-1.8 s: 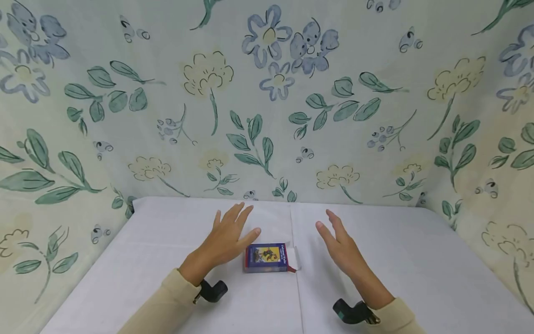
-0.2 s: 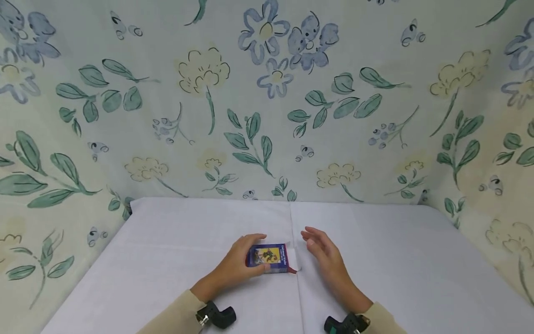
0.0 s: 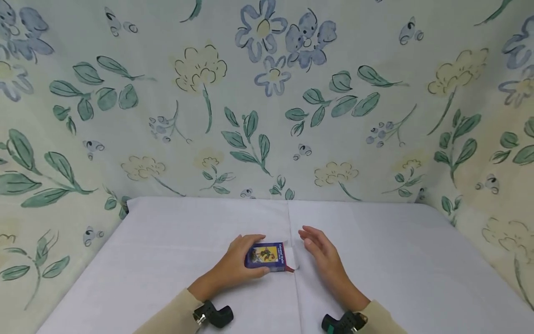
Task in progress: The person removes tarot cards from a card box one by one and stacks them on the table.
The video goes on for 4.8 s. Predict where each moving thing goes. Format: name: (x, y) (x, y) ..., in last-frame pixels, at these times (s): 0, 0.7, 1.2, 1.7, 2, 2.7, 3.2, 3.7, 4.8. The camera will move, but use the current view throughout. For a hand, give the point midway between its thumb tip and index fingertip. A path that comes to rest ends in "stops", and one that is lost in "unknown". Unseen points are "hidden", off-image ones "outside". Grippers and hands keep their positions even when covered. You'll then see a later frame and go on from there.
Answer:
right hand: (308, 236) (307, 236) (307, 236) (306, 236) (306, 235) (293, 237) (294, 241) (293, 248) (294, 254)

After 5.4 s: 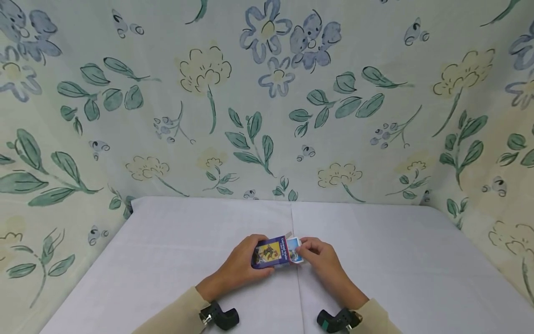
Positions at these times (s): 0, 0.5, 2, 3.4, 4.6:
blue illustrated tarot card: (295, 250) (297, 250) (305, 246) (319, 240) (335, 243)
right hand: (302, 251) (306, 249) (320, 243) (341, 232) (347, 223)

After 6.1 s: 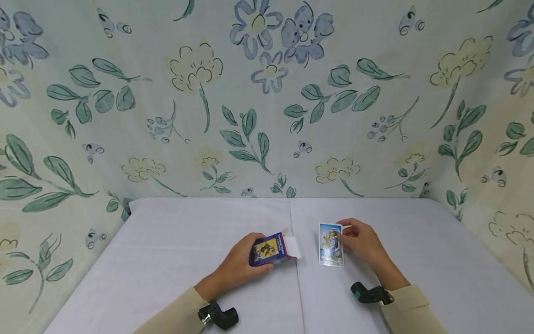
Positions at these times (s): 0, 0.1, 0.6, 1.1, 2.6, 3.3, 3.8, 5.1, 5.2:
blue illustrated tarot card: (331, 245) (331, 245) (331, 247) (331, 250) (331, 252) (331, 250) (332, 251) (324, 254) (324, 254)
right hand: (343, 231) (343, 231) (343, 235) (343, 237) (341, 240) (341, 241) (341, 241) (307, 229) (304, 230)

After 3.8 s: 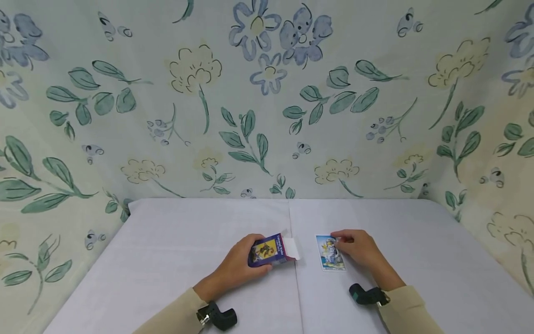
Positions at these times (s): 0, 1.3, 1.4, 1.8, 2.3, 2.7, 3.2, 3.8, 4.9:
right hand: (339, 241) (306, 230) (303, 231) (298, 239) (293, 245) (291, 247) (292, 248) (293, 248) (300, 247)

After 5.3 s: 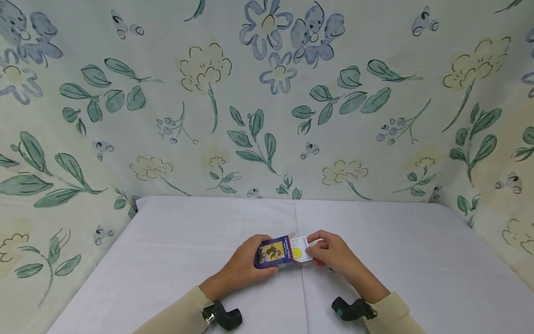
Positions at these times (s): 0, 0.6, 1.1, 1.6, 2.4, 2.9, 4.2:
white tarot card with yellow disc: (300, 250) (303, 248) (305, 247) (307, 246) (311, 243) (316, 238) (330, 238)
right hand: (310, 246) (315, 246) (319, 244) (324, 242) (333, 242) (340, 237) (351, 231)

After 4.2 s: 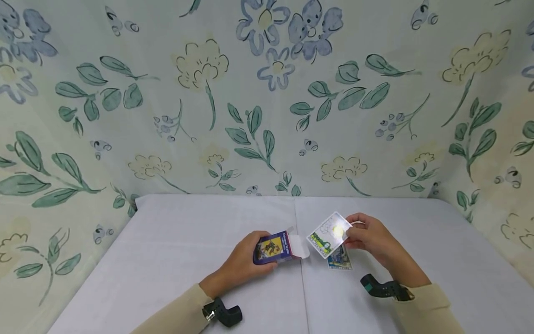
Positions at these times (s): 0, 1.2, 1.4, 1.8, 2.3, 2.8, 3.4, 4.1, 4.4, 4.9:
white tarot card with yellow disc: (330, 235) (338, 242) (338, 243) (340, 246) (342, 251) (341, 252) stops
right hand: (350, 227) (353, 227) (353, 228) (354, 229) (352, 234) (353, 236) (352, 239) stops

